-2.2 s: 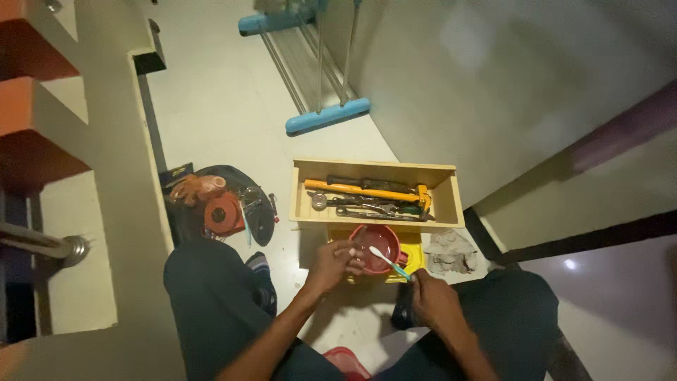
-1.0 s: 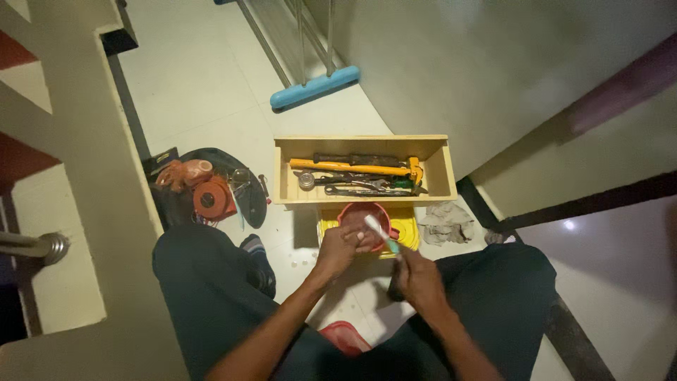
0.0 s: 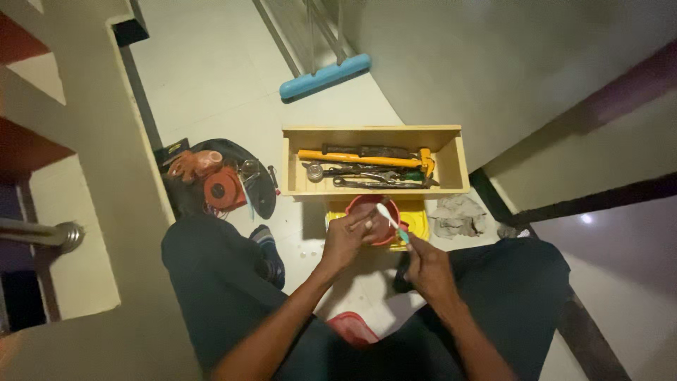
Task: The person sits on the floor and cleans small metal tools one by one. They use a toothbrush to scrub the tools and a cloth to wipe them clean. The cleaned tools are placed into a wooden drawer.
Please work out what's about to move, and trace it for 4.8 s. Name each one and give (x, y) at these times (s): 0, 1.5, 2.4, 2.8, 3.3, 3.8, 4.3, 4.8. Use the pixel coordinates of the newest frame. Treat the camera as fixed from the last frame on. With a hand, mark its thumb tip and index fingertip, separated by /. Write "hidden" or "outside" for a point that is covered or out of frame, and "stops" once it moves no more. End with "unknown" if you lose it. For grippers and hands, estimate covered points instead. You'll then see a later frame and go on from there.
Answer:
white and teal toothbrush: (399, 229) (403, 218) (394, 220) (386, 226) (395, 222) (383, 235) (384, 227) (388, 233)
left hand: (366, 223)/(371, 212) (353, 214)/(356, 206) (354, 213)/(359, 209) (348, 209)/(358, 211) (349, 207)/(361, 211) (346, 209)/(359, 212) (345, 209)/(355, 209) (351, 210)/(365, 212)
right hand: (407, 251)/(400, 237) (412, 249)/(412, 226) (406, 250)/(398, 227) (403, 252)/(398, 228) (406, 254)/(400, 234) (404, 259)/(397, 234) (401, 255)/(394, 234) (400, 265)/(398, 241)

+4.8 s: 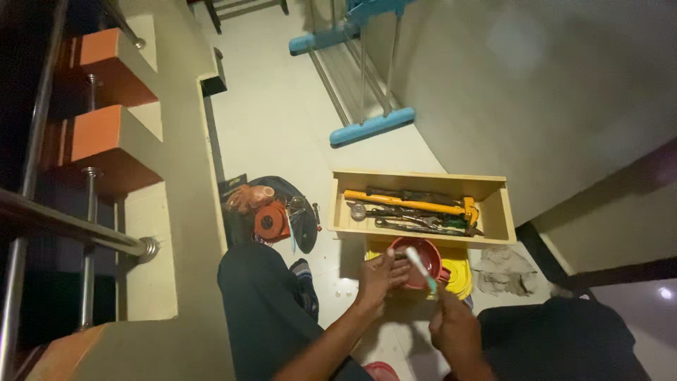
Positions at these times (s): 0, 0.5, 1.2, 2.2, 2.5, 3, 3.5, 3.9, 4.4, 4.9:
white and teal toothbrush: (426, 275) (416, 282) (429, 271) (436, 267) (419, 277) (433, 269) (435, 266) (440, 262) (441, 227) (435, 227)
small dark metal tool: (399, 257) (407, 254) (410, 250) (409, 247) (409, 250) (407, 249) (408, 249) (409, 253) (417, 258) (416, 256)
left hand: (390, 250)/(404, 253) (392, 249)/(407, 253) (390, 251)/(406, 252) (390, 250)/(405, 252) (391, 250)/(405, 254) (389, 252)/(404, 251) (393, 251)/(406, 249) (393, 252)/(406, 254) (392, 252)/(407, 260) (408, 260)/(416, 261)
right hand: (440, 309)/(437, 284) (438, 308)/(434, 281) (441, 302)/(437, 278) (450, 303)/(445, 273) (440, 306)/(432, 280) (444, 306)/(439, 275) (449, 294)/(445, 269) (452, 290)/(448, 268) (439, 249)/(435, 248) (435, 244)/(430, 247)

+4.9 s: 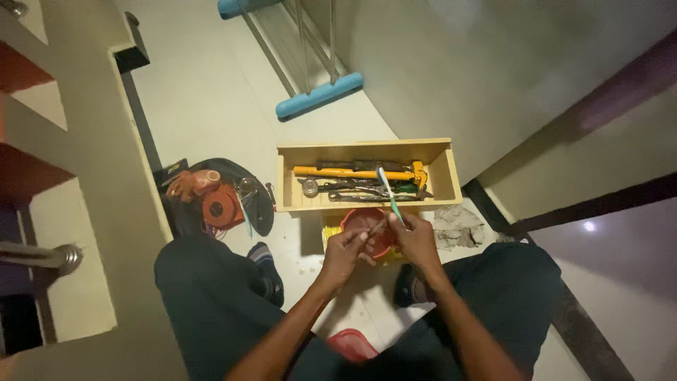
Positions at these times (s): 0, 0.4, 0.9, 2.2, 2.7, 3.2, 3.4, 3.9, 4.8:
white and teal toothbrush: (391, 198) (385, 245) (388, 245) (381, 238) (386, 236) (387, 236) (401, 232) (395, 233) (399, 229)
small dark metal tool: (374, 229) (365, 222) (363, 225) (360, 227) (359, 228) (363, 223) (365, 218) (368, 226) (371, 227)
left hand: (367, 233)/(375, 233) (363, 231)/(370, 224) (364, 233)/(369, 227) (353, 232)/(361, 231) (355, 231)/(362, 230) (355, 232)/(364, 231) (357, 232)/(366, 226) stops
right hand: (392, 216)/(388, 218) (399, 258)/(398, 255) (401, 257)/(400, 252) (396, 254)/(394, 248) (399, 254)/(396, 241) (400, 252)/(399, 248) (410, 249)/(408, 246) stops

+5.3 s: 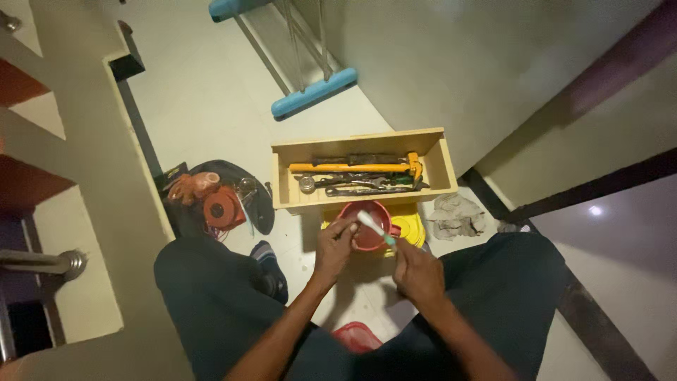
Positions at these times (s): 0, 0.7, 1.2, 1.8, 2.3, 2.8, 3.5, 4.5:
white and teal toothbrush: (384, 235) (391, 228) (384, 239) (386, 214) (373, 210) (382, 207) (373, 242) (384, 235)
left hand: (355, 226)/(361, 228) (352, 226)/(363, 214) (348, 242)/(363, 216) (360, 228)/(362, 227) (360, 225)/(365, 233) (351, 224)/(364, 228) (350, 223)/(363, 222) (351, 225)/(360, 218)
right hand: (397, 248)/(398, 246) (402, 247)/(402, 244) (399, 249)/(399, 246) (385, 234)/(389, 220) (381, 225)/(379, 211) (388, 223)/(389, 210) (388, 256)/(389, 239) (392, 252)/(391, 244)

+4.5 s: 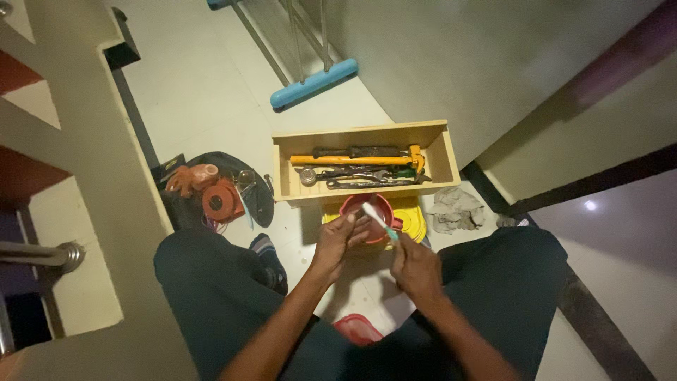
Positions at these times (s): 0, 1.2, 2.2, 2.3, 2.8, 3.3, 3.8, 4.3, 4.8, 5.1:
white and teal toothbrush: (386, 229) (380, 232) (395, 228) (385, 234) (395, 228) (400, 220) (402, 196) (411, 195) (384, 228) (397, 213)
small dark metal tool: (360, 215) (355, 217) (356, 220) (352, 221) (357, 219) (362, 216) (380, 214) (376, 220) (360, 223) (363, 217)
left hand: (353, 218)/(361, 211) (350, 218)/(361, 214) (354, 225)/(356, 212) (355, 225)/(358, 209) (354, 227)/(354, 212) (353, 224)/(353, 209) (352, 242)/(367, 217) (366, 227)/(376, 221) (363, 223)/(371, 226) (365, 225)/(370, 222)
right hand: (395, 246)/(393, 238) (392, 248)/(391, 238) (405, 245)/(406, 243) (397, 249)/(396, 243) (405, 241)/(409, 243) (410, 237)/(413, 239) (393, 212)/(393, 209) (398, 211)/(395, 205) (395, 235)/(393, 225) (405, 228)/(410, 223)

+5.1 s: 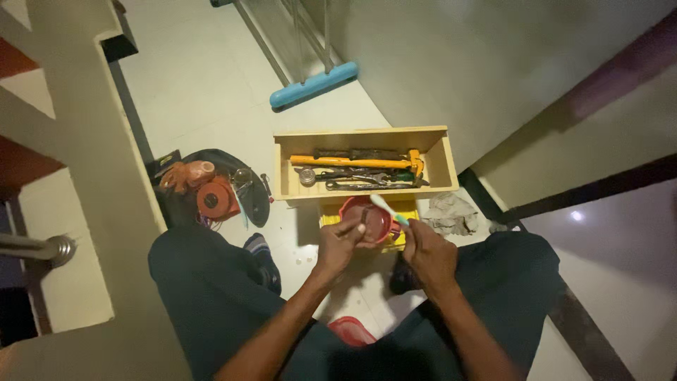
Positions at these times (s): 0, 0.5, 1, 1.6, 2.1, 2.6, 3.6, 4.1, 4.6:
white and teal toothbrush: (396, 215) (383, 227) (376, 232) (389, 220) (378, 235) stops
small dark metal tool: (362, 218) (356, 218) (354, 219) (360, 219) (358, 215) (357, 220) (347, 220) (376, 224) (386, 242)
stained grey cloth: (453, 215) (453, 215) (453, 215) (453, 215) (453, 215) (449, 209) (454, 222) (511, 267) (435, 290)
left hand: (363, 226)/(368, 223) (360, 224)/(364, 222) (358, 225)/(366, 226) (352, 226)/(360, 226) (350, 223)/(358, 223) (347, 226)/(357, 226) (338, 226)/(351, 226) (380, 232)/(389, 230) (393, 250)/(399, 239)
right hand: (403, 230)/(408, 225) (392, 241)/(392, 238) (387, 242)/(390, 239) (396, 232)/(400, 228) (396, 247)/(392, 235) (443, 212)/(443, 213) (455, 211)/(453, 213) (526, 236)/(511, 227) (446, 244)/(428, 235)

